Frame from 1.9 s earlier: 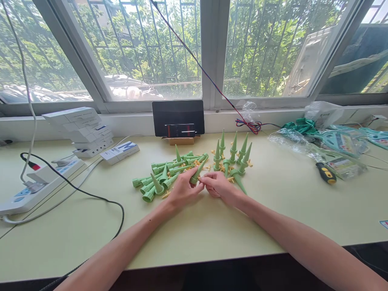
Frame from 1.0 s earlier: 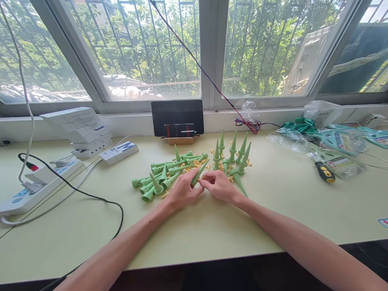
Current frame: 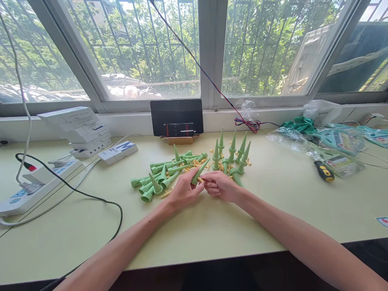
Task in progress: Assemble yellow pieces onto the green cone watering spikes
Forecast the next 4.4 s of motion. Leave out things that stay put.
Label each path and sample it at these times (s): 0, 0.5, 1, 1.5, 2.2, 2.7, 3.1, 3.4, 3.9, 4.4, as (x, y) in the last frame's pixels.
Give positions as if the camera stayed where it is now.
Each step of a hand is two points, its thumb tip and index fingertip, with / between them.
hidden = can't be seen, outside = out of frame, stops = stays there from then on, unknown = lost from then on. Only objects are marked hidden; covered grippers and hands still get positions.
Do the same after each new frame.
right hand: (200, 177)/(213, 181) (198, 179)/(208, 184) (198, 182)/(207, 186) (200, 181)/(208, 187) (203, 177)/(207, 182) (202, 180)/(209, 184) (202, 179)/(211, 186) (202, 179)/(211, 186) (201, 178)/(204, 182) (203, 178)/(200, 183)

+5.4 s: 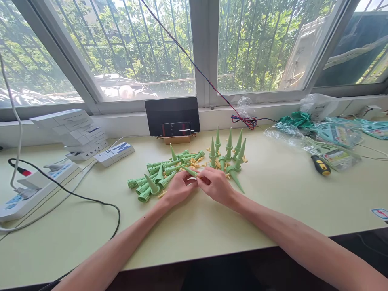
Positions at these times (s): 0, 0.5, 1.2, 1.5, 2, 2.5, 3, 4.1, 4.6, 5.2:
green cone watering spike: (190, 172) (191, 172) (191, 173) (190, 172) (191, 172) (191, 173) (193, 166) (194, 172) (192, 176) (194, 183)
small yellow valve piece: hidden hidden hidden hidden hidden hidden (199, 170) (199, 175) (198, 179) (199, 186)
left hand: (203, 183)/(204, 174) (203, 183)/(204, 174) (203, 183)/(204, 174) (204, 183)/(205, 175) (203, 183)/(204, 174) (203, 182)/(204, 175) (200, 175)/(198, 171) (197, 173)/(195, 175) (195, 173)/(192, 169) (196, 176)/(195, 175)
right hand: (199, 177)/(200, 184) (199, 178)/(200, 184) (200, 177)/(202, 185) (200, 178)/(202, 185) (200, 177)/(201, 184) (200, 177)/(202, 184) (199, 171)/(199, 176) (200, 172)/(199, 179) (206, 161)/(206, 182) (204, 166)/(207, 180)

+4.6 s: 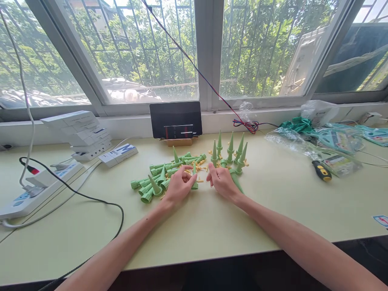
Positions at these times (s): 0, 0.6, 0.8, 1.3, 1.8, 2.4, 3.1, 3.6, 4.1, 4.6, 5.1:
green cone watering spike: (195, 178) (196, 185) stops
small yellow valve piece: (200, 181) (201, 188) stops
left hand: (198, 175)/(194, 171) (198, 178)/(197, 177) (197, 176)/(196, 177) (186, 172)/(190, 171) (191, 177)/(193, 173) (187, 177)/(190, 176) (187, 174)/(191, 171) (190, 171)/(194, 171) (192, 170)/(194, 173) stops
right hand: (208, 163)/(208, 184) (206, 169)/(209, 182) (207, 170)/(209, 183) (205, 171)/(208, 184) (204, 176)/(209, 186) (205, 178)/(202, 178) (207, 180)/(202, 179) (210, 181)/(202, 180) (207, 183)/(203, 181) (203, 177)/(208, 184) (205, 171)/(211, 184)

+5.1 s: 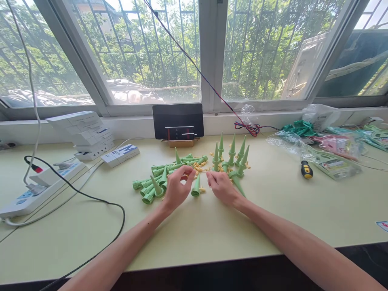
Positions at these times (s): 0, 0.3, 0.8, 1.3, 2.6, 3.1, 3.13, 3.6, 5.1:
green cone watering spike: (196, 187) (196, 187) (196, 187) (196, 187) (196, 187) (196, 186) (196, 186) (194, 178) (194, 167)
small yellow valve piece: (202, 191) (202, 191) (202, 191) (202, 191) (202, 191) (203, 192) (203, 192) (201, 179) (199, 172)
small yellow plug piece: (195, 171) (195, 171) (195, 172) (200, 176) (206, 174) (205, 173) stops
left hand: (195, 172)/(194, 175) (195, 172)/(195, 175) (195, 171)/(194, 175) (200, 175)/(199, 179) (200, 180)/(198, 183) (202, 188)/(202, 183) (202, 188)/(202, 183) (199, 179)/(199, 174) (199, 172)/(197, 176)
right hand: (207, 173)/(212, 186) (207, 174)/(211, 187) (205, 172)/(204, 176) (202, 178)/(203, 183) (206, 175)/(207, 178) stops

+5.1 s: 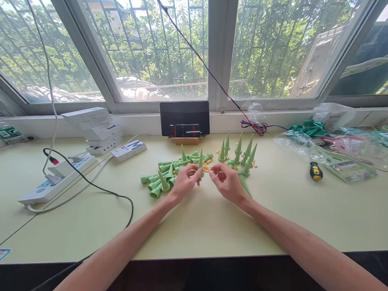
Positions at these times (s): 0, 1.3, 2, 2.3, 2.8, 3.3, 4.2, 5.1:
right hand: (210, 172)/(211, 174) (210, 172)/(209, 174) (210, 172)/(210, 173) (210, 171)/(210, 172) (210, 172)/(210, 172) (210, 172)/(210, 173) (210, 170)/(211, 175) (213, 167)/(217, 184)

